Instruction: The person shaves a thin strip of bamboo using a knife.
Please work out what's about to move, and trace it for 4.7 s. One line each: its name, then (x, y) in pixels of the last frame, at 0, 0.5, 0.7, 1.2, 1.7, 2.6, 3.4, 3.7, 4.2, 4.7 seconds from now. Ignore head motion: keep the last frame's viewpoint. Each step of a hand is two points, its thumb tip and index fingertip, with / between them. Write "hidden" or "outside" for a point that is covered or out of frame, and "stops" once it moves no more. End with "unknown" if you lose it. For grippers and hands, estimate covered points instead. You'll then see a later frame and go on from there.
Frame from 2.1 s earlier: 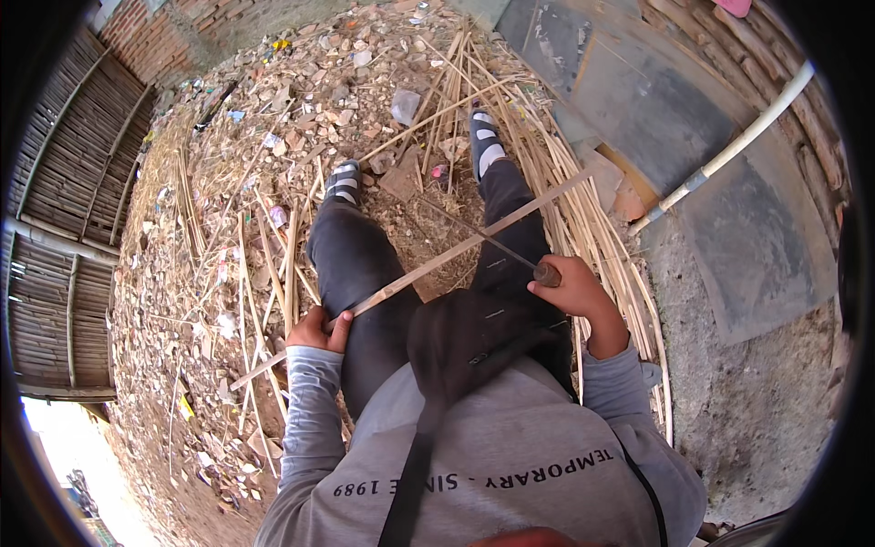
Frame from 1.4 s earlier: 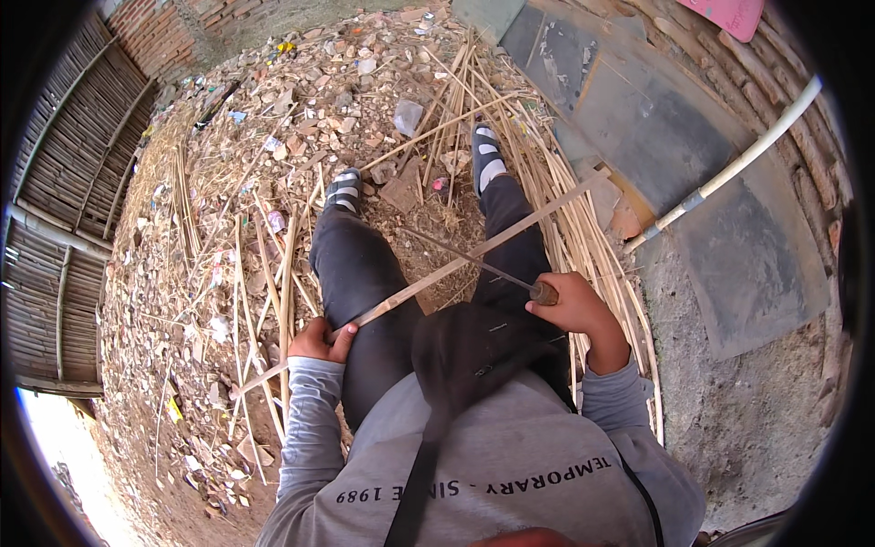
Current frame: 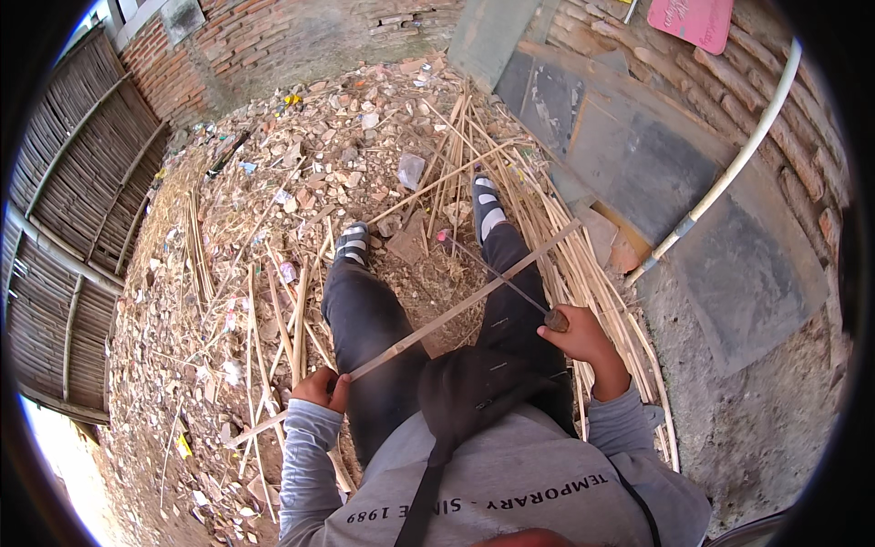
long thin bamboo strip: (416, 336) (418, 333) (419, 336) (420, 333) (423, 330) (425, 328) (428, 316) (425, 327) stops
long knife with wooden handle: (506, 282) (501, 284) (489, 302) (480, 307) (491, 301) (490, 300) (483, 307) (470, 315) (494, 277) (489, 284)
right hand: (541, 334)/(551, 323) (535, 333)/(545, 321) (530, 343)/(539, 330) (523, 348)/(533, 339) (524, 345)/(534, 335) (522, 346)/(532, 335) (530, 347)/(540, 337) (524, 348)/(532, 337) (533, 323)/(542, 314) (527, 327)/(536, 317)

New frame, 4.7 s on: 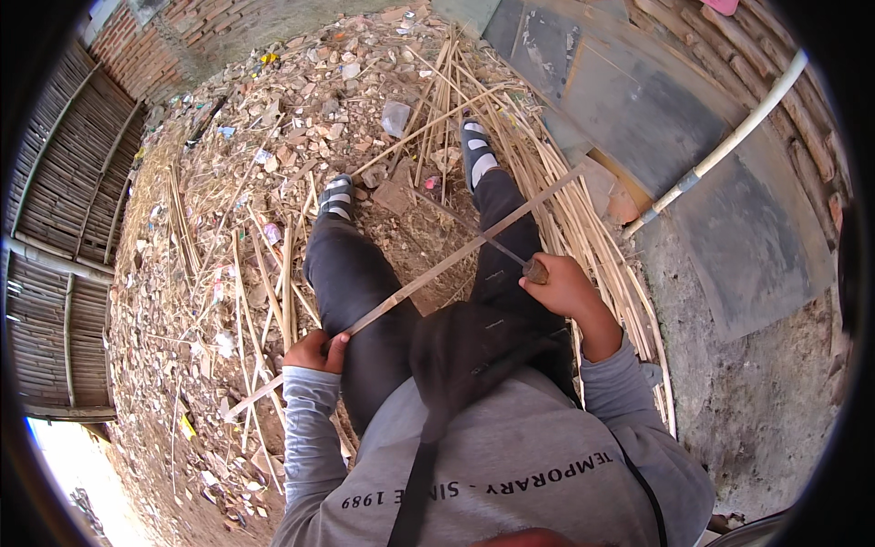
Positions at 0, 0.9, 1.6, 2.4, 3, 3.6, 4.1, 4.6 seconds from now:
long knife with wooden handle: (481, 235) (466, 248) (463, 247) (465, 248) (475, 250) (447, 284) (434, 273) (431, 262)
right hand: (523, 281)/(533, 270) (513, 296)/(524, 287) (512, 294)/(524, 285) (507, 297)/(518, 287) (515, 305)/(524, 296) (508, 313)/(516, 303) (503, 295)/(510, 286) (502, 288)/(508, 279)

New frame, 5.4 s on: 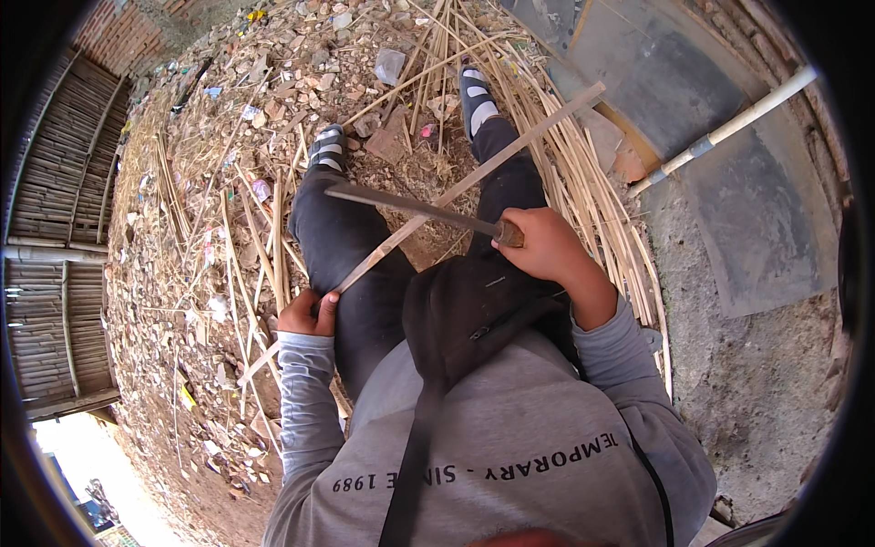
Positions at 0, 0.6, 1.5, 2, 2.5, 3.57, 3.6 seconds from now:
long knife with wooden handle: (425, 209) (427, 209) (436, 217) (446, 209) (453, 218) stops
right hand: (498, 245)/(509, 232) (501, 240)/(512, 226) (508, 250)/(517, 238) (514, 248)/(525, 236) (519, 257)/(529, 245) stops

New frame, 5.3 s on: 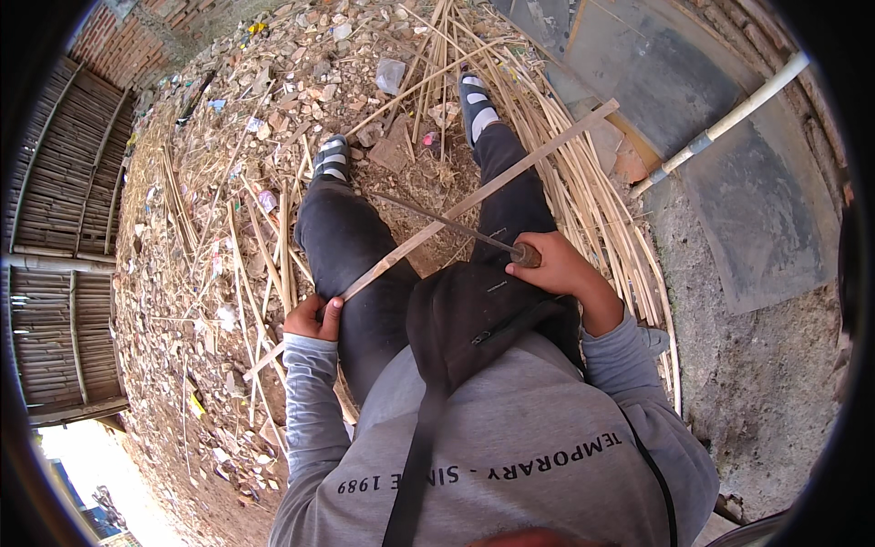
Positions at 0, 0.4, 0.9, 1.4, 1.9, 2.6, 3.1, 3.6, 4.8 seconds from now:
long thin bamboo strip: (425, 232) (425, 233) (419, 213) (413, 229) stops
long knife with wooden handle: (457, 226) (457, 225) (475, 209) (455, 199) (429, 224) (431, 188) (423, 210) (425, 208) (460, 166)
right hand: (510, 271)/(519, 258) (509, 272)/(519, 259) (536, 261)/(547, 249) (522, 243)/(530, 231) (510, 237)/(519, 223) (503, 227)/(513, 216) (498, 231)/(508, 222) (499, 235)/(508, 225) (516, 214)/(527, 206)

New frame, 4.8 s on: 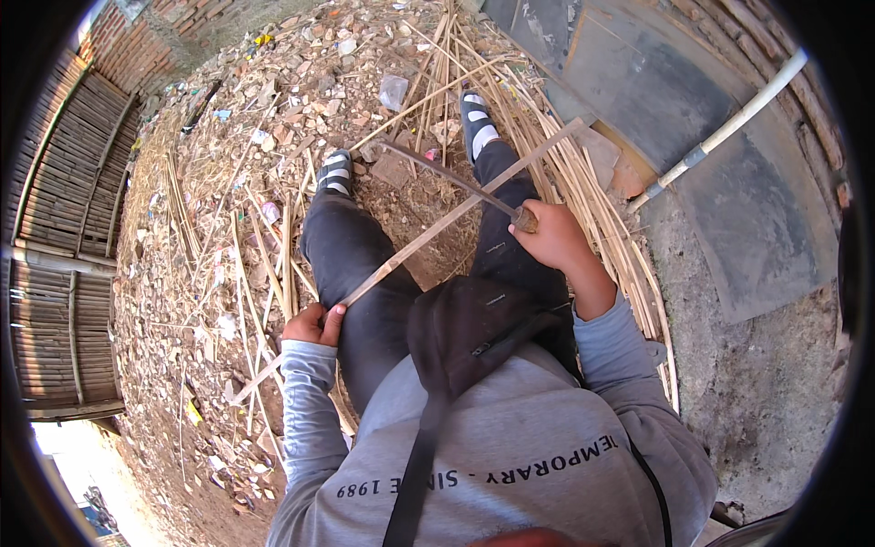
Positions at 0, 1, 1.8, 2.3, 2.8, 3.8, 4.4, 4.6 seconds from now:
long knife with wooden handle: (461, 182) (472, 185) (468, 194) (472, 199) stops
right hand: (514, 229)/(525, 221) (515, 241)/(524, 231) (507, 250)/(518, 241) (508, 254)/(516, 240) stops

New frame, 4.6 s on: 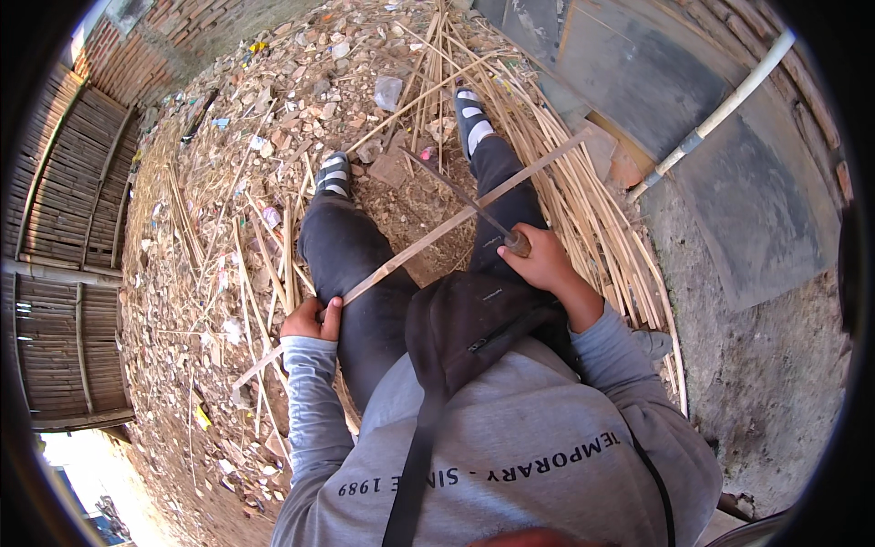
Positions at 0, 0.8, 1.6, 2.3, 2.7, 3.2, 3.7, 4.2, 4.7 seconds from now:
right hand: (501, 251)/(513, 239) (503, 253)/(512, 240) (529, 251)/(539, 237) (522, 246)/(534, 234) (517, 248)/(528, 238) (514, 253)/(527, 244) (515, 250)/(526, 239) (512, 255)/(525, 245) (507, 258)/(520, 249)

